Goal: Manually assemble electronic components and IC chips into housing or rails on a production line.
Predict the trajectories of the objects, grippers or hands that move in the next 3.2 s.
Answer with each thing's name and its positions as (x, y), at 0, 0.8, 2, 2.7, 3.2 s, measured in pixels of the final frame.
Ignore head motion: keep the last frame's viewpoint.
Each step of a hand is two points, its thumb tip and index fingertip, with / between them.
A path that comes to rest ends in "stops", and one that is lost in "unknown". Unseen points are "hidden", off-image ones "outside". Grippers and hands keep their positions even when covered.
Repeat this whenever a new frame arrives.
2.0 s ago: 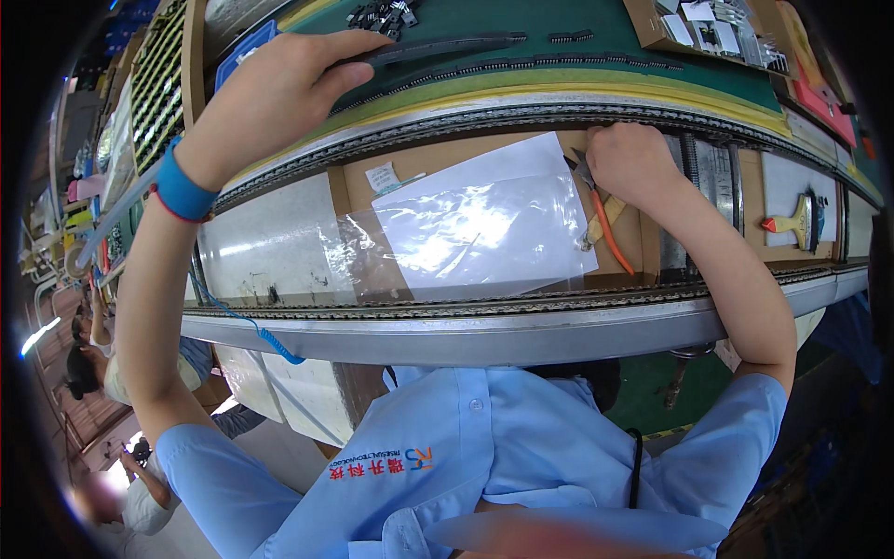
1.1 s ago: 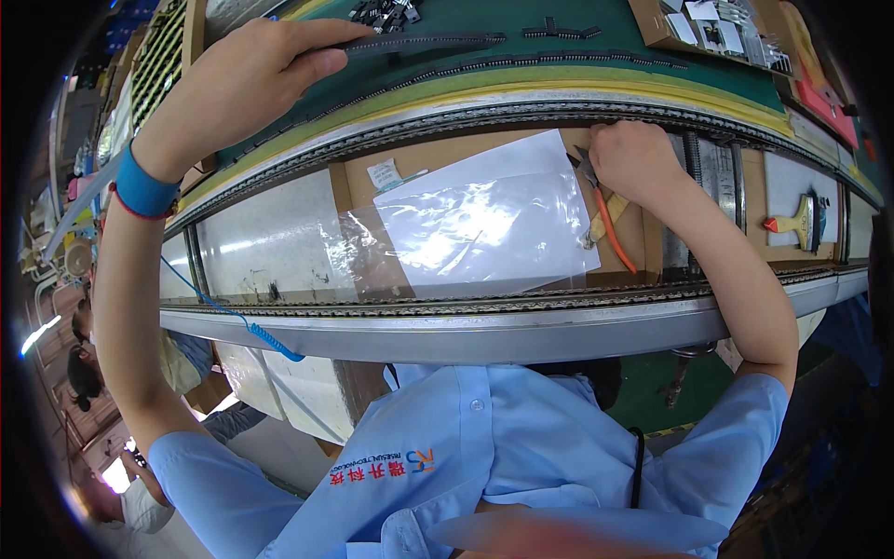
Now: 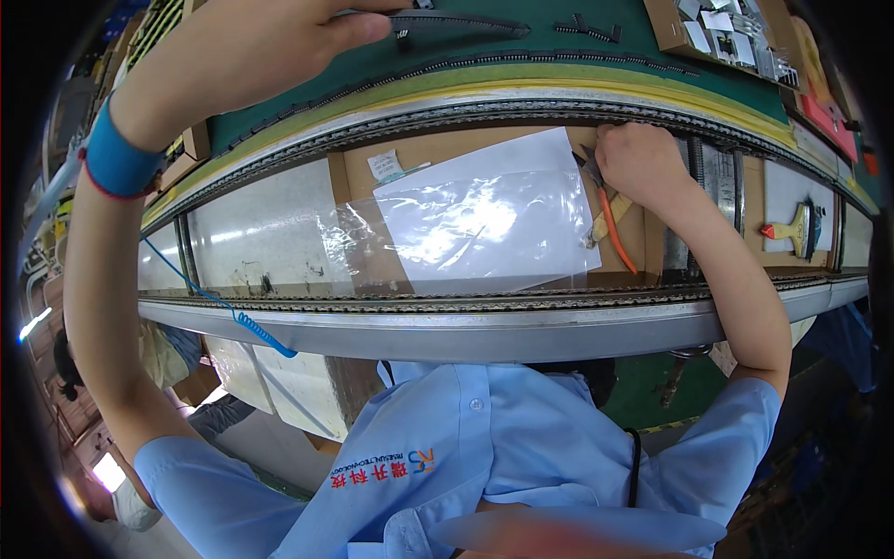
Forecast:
long clear plastic IC tube: (279, 35) (249, 89) (199, 112) (188, 117) (188, 119)
left hand: (361, 69)/(364, 53) (296, 69)/(314, 47) (230, 103)/(248, 81) (211, 112)/(233, 90) (218, 110)/(242, 87)

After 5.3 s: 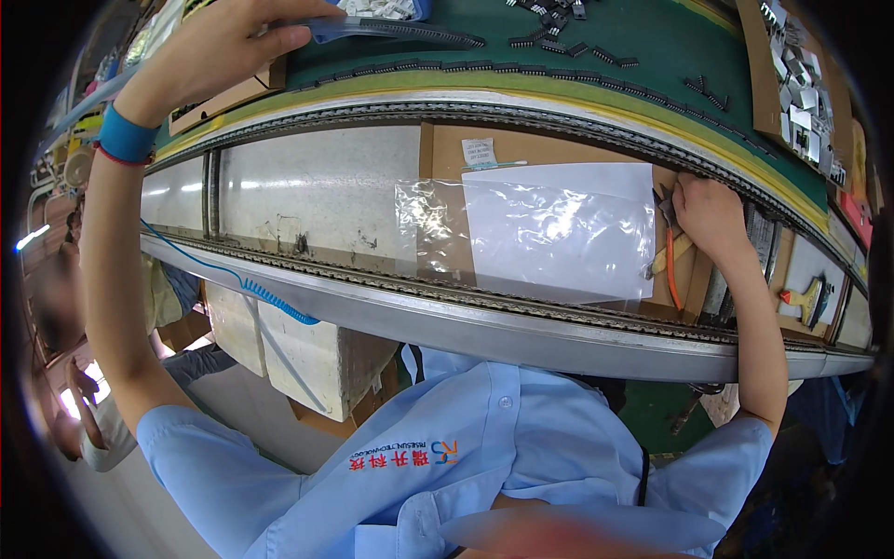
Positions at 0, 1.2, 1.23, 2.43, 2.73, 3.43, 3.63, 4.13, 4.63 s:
long clear plastic IC tube: (251, 31) (230, 54) (229, 55) (202, 76) (199, 73) (361, 201) (390, 216) stops
left hand: (296, 35)/(328, 13) (271, 54)/(300, 27) (270, 55)/(299, 28) (228, 78)/(248, 48) (222, 77)/(241, 49) (433, 230)/(455, 197) (434, 182)/(461, 152) (351, 72)/(398, 41) (364, 66)/(378, 50)
right hand: (679, 186)/(688, 192) (679, 186)/(688, 192) (679, 186)/(688, 192) (690, 200)/(699, 207) (690, 221)/(692, 248) (661, 180)/(668, 214) (659, 196)/(664, 222) (627, 144)/(634, 135) (437, 5)/outside

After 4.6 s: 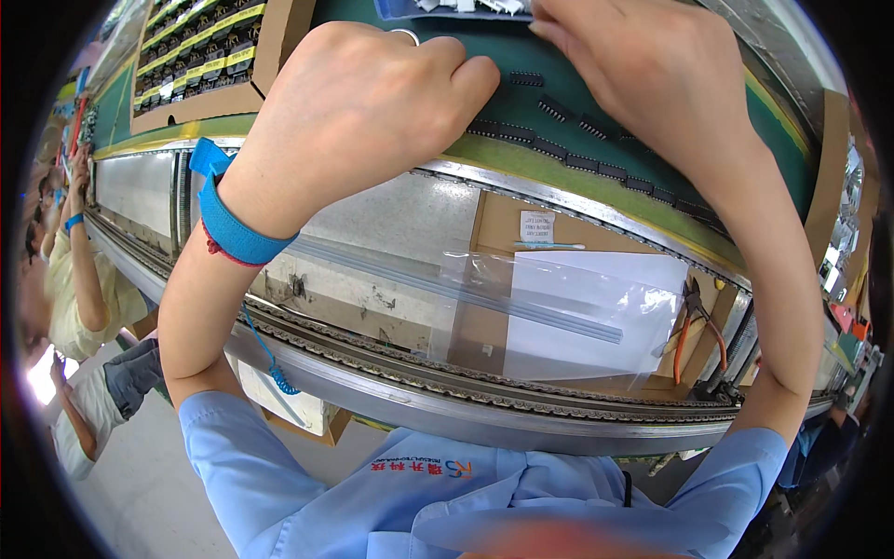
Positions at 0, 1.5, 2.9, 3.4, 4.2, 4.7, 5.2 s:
black IC chip: hidden hidden hidden hidden (715, 326) (756, 234) (764, 233)
left hand: (428, 94)/(457, 78) (546, 92)/(575, 78) (655, 128)/(662, 111) (648, 131)/(644, 110) (725, 325)/(699, 311) (663, 146)/(672, 130) (642, 144)/(654, 136)
right hand: (566, 46)/(581, 30) (575, 81)/(555, 113) (753, 308)/(753, 286) (742, 324)/(745, 301) (719, 326)/(745, 295) (756, 253)/(764, 230) (760, 248)/(770, 223)

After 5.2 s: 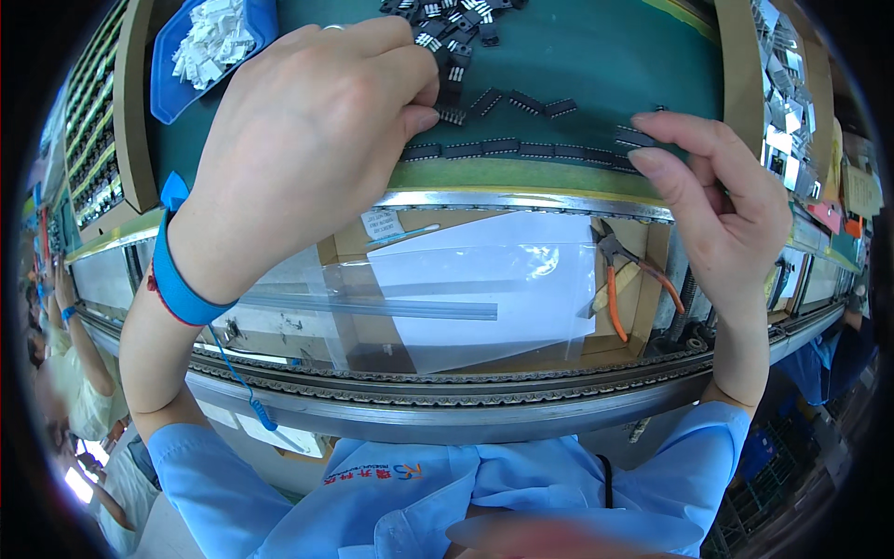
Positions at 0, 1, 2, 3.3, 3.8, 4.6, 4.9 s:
black IC chip: (633, 137) (594, 107) (603, 98) (660, 116) (660, 116) hidden hidden
left hand: (400, 108)/(402, 93) (432, 90)/(424, 75) (478, 107)/(451, 97) (572, 113)/(545, 103) (636, 125)/(602, 101) (660, 108)/(623, 97) (662, 104)/(621, 92)
right hand: (637, 159)/(640, 121) (613, 108)/(610, 83) (624, 105)/(636, 98) (686, 117)/(683, 108) (738, 201)/(737, 183) (734, 277)/(741, 263) (731, 289)/(738, 274)

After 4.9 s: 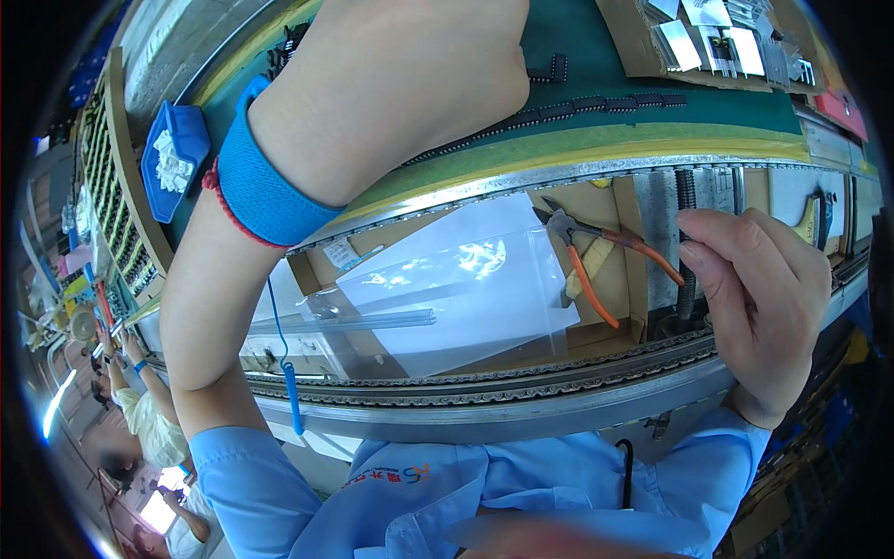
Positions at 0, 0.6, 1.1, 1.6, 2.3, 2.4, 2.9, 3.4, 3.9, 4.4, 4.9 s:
left hand: (489, 51)/(434, 69) (475, 58)/(442, 64) (511, 82)/(477, 85) (527, 51)/(480, 63) (493, 64)/(455, 70) (510, 47)/(465, 53) (248, 277)/(252, 264) (335, 353)/(327, 341) (246, 282)/(231, 273) (240, 214)/(235, 206) (189, 213)/(185, 212)
right hand: (694, 245)/(697, 220) (686, 232)/(690, 208) (697, 234)/(697, 212) (695, 233)/(697, 214) (685, 230)/(687, 211) (699, 229)/(702, 210) (643, 245)/(649, 233) (571, 268)/(572, 256) (412, 238)/(393, 228) (289, 181)/(277, 172) (277, 177)/(270, 164)

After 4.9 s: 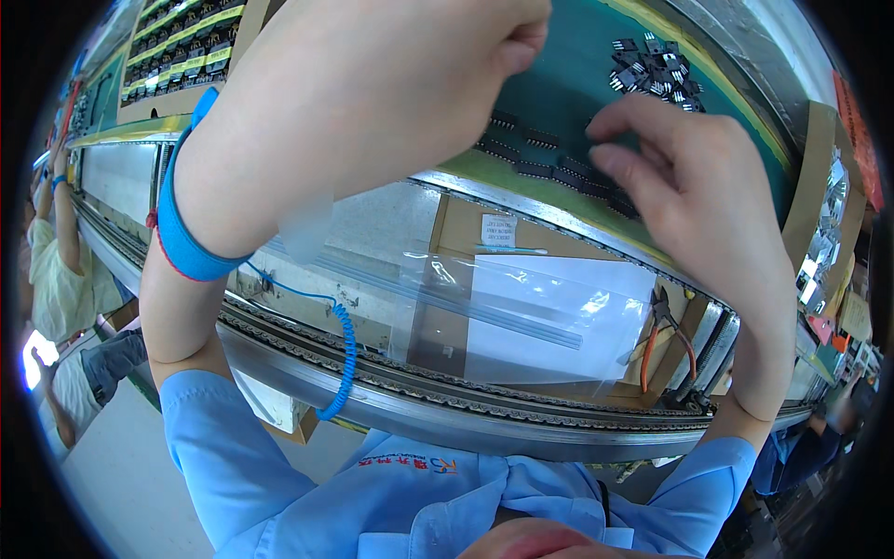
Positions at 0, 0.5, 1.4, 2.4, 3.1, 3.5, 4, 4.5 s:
black IC chip: hidden hidden (513, 69) (458, 150) (490, 97) (479, 102) (464, 128) hidden
left hand: (506, 60)/(490, 48) (497, 103)/(499, 97) (479, 60)/(480, 60) (430, 142)/(462, 149) (243, 160)/(306, 111) (240, 206)/(304, 137) (401, 247)/(454, 277) (585, 275)/(609, 285)
right hand: (615, 151)/(614, 131) (624, 139)/(623, 114) (614, 78)/(605, 45) (493, 159)/(477, 140) (513, 99)/(536, 93) (495, 95)/(515, 88) (474, 351)/(476, 338) (559, 403)/(533, 395)

